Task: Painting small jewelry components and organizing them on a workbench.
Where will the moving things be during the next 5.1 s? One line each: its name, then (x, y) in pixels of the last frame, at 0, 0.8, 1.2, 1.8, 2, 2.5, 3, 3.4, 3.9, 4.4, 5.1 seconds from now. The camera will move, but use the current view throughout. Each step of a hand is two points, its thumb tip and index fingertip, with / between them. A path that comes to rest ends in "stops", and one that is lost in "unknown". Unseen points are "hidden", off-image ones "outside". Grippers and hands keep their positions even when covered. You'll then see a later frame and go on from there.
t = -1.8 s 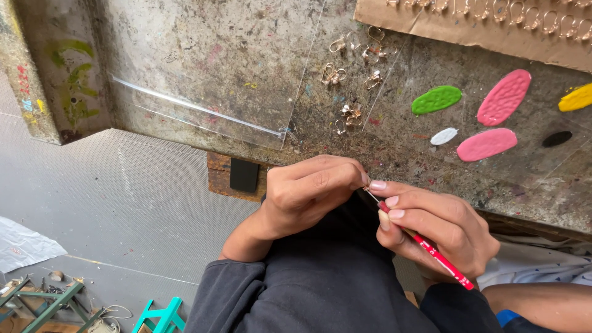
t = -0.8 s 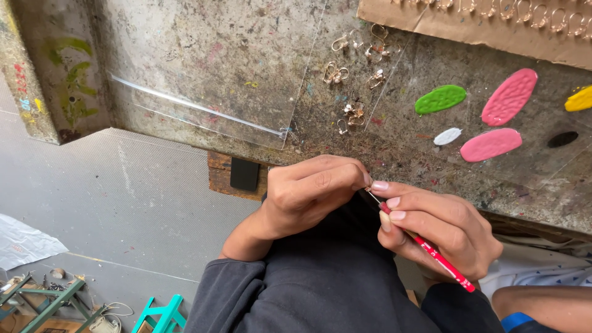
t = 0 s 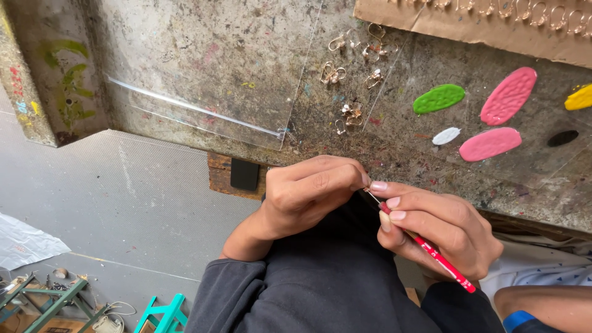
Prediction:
red needle-tipped painting tool: (422, 242) (422, 243) (423, 243) (446, 248) (466, 260) outside outside outside (454, 230) (444, 224) (443, 224)
left hand: (351, 186)/(359, 184) (352, 185)/(359, 183) (352, 186)/(360, 184) (348, 186)/(357, 187) (347, 189)/(357, 186) (351, 186)/(353, 195) (360, 179)/(355, 190) (360, 179)/(361, 185) stops
right hand: (383, 214)/(396, 218) (383, 214)/(396, 218) (385, 214)/(398, 218) (409, 221)/(427, 221) (433, 223)/(453, 229) outside outside outside (395, 199)/(406, 209) (391, 191)/(399, 201) (391, 190)/(399, 202)

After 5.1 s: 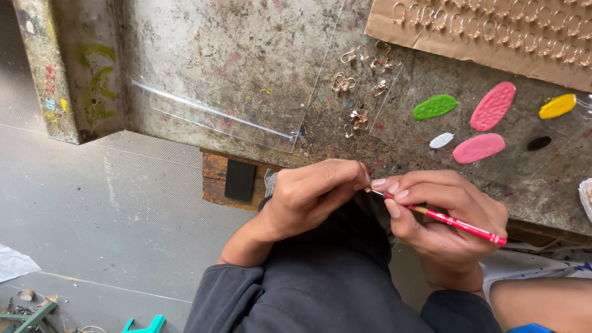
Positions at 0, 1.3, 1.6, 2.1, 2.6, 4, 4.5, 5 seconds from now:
red needle-tipped painting tool: (439, 216) (473, 232) (488, 269) (482, 267) (482, 263) (542, 276) (531, 271) (530, 266)
small gold earring: (368, 189) (369, 194) (368, 194) (369, 196) (370, 198) hidden outside outside
left hand: (354, 185)/(361, 181) (354, 189)/(362, 188) (358, 188)/(362, 188) (359, 188)/(362, 190) (359, 190)/(363, 189) outside outside outside
right hand: (391, 188)/(399, 198) (431, 204)/(448, 201) (476, 242)/(490, 244) (477, 254)/(483, 242) (484, 249)/(483, 233) (546, 262)/(538, 254) (537, 253)/(529, 246) (534, 253)/(526, 246)

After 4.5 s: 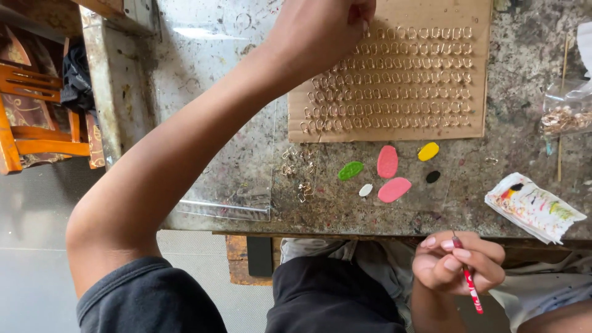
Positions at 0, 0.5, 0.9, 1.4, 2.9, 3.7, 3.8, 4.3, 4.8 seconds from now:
red needle-tipped painting tool: (467, 274) (467, 270) (468, 271) (469, 273) (498, 235) (461, 219) (452, 215) (443, 206) (433, 203)
left hand: (344, 19)/(358, 27) (355, 29)/(364, 28) (359, 30)/(366, 29) (285, 111)/(271, 105) (342, 235)/(349, 234) (332, 239)/(331, 237) stops
right hand: (462, 257)/(463, 254) (462, 258)/(463, 255) (463, 258)/(464, 254) (464, 262)/(465, 256) (497, 215)/(500, 226) (446, 201)/(460, 206) (435, 199)/(450, 202) (421, 192)/(435, 194) (414, 186)/(427, 192)

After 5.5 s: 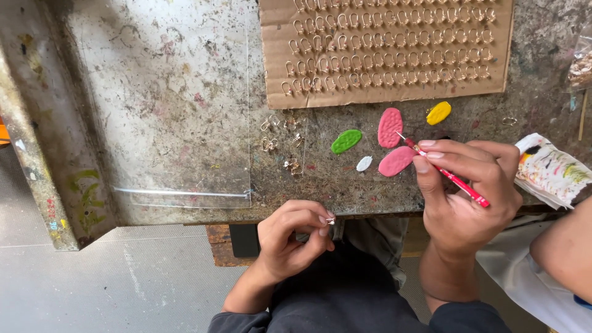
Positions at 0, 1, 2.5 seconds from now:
red needle-tipped painting tool: (445, 172) (482, 191) (388, 239)
right hand: (423, 152)/(438, 159) (453, 179)/(468, 178) (348, 224)/(357, 228)

